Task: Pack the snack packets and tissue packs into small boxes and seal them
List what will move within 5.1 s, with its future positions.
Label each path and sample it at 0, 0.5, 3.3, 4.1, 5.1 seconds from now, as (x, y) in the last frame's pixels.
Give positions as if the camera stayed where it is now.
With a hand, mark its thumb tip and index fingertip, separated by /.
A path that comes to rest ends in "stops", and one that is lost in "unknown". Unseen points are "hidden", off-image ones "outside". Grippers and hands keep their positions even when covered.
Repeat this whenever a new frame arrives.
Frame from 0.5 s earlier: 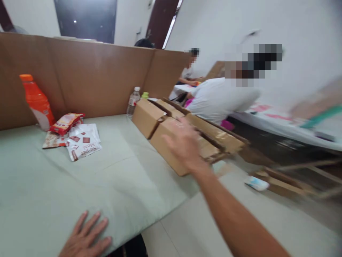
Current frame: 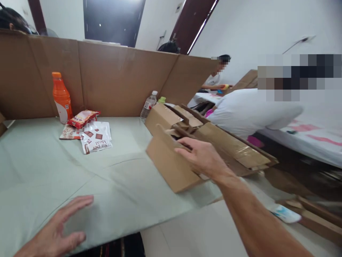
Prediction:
small cardboard box: (174, 161) (94, 199) (103, 195) (65, 193) (32, 130)
red and cream snack packet: hidden (93, 211) (97, 116) (91, 135) (91, 135)
left hand: (82, 238)/(90, 203) (62, 229)/(57, 171) (69, 245)/(59, 183) (20, 249)/outside unknown
right hand: (176, 149)/(173, 147) (114, 205)/(104, 198) (112, 151)/(101, 142) unknown

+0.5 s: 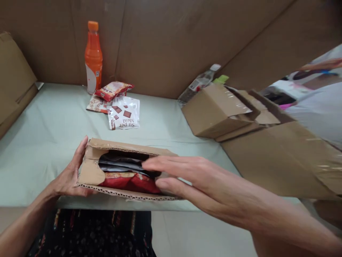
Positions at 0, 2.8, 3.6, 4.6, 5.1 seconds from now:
small cardboard box: (126, 171) (130, 169) (97, 159) (59, 90) (51, 74)
small cardboard box: (214, 111) (214, 111) (214, 111) (214, 111) (220, 107)
red and cream snack packet: (128, 183) (133, 83) (119, 106) stops
left hand: (93, 188)/(86, 136) (94, 199)/(86, 148) (58, 193)/(37, 138) unknown
right hand: (156, 184)/(139, 173) (140, 129)/(129, 117) unknown

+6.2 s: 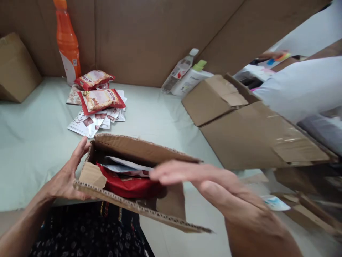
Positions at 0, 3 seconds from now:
small cardboard box: (136, 182) outside
white Super Meal pouches: (128, 167) (131, 131)
left hand: (91, 197)/(83, 137) outside
right hand: (190, 191)/(157, 182) (133, 129)/(131, 130)

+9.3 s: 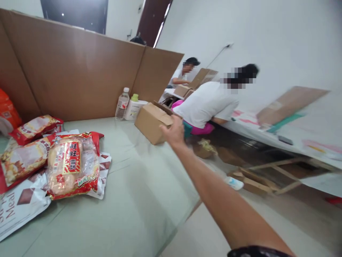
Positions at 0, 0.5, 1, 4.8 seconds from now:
small cardboard box: (154, 122) (156, 131) hidden outside
white Super Meal pouches: (21, 206) (21, 206) (35, 192) (12, 198)
right hand: (159, 126)/(164, 120) (162, 136)/(169, 129) unknown

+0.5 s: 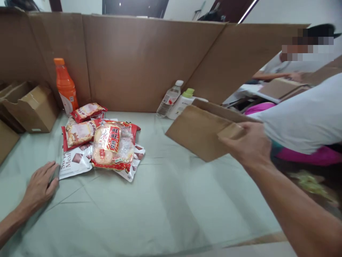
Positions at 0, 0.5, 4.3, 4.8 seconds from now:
small cardboard box: (208, 131) hidden (107, 231) (117, 207)
white Super Meal pouches: (76, 161) (82, 155) (68, 154) (68, 154)
left hand: (57, 177)/(58, 165) (85, 163)/(78, 144) outside/(61, 186) (70, 255)/(63, 191)

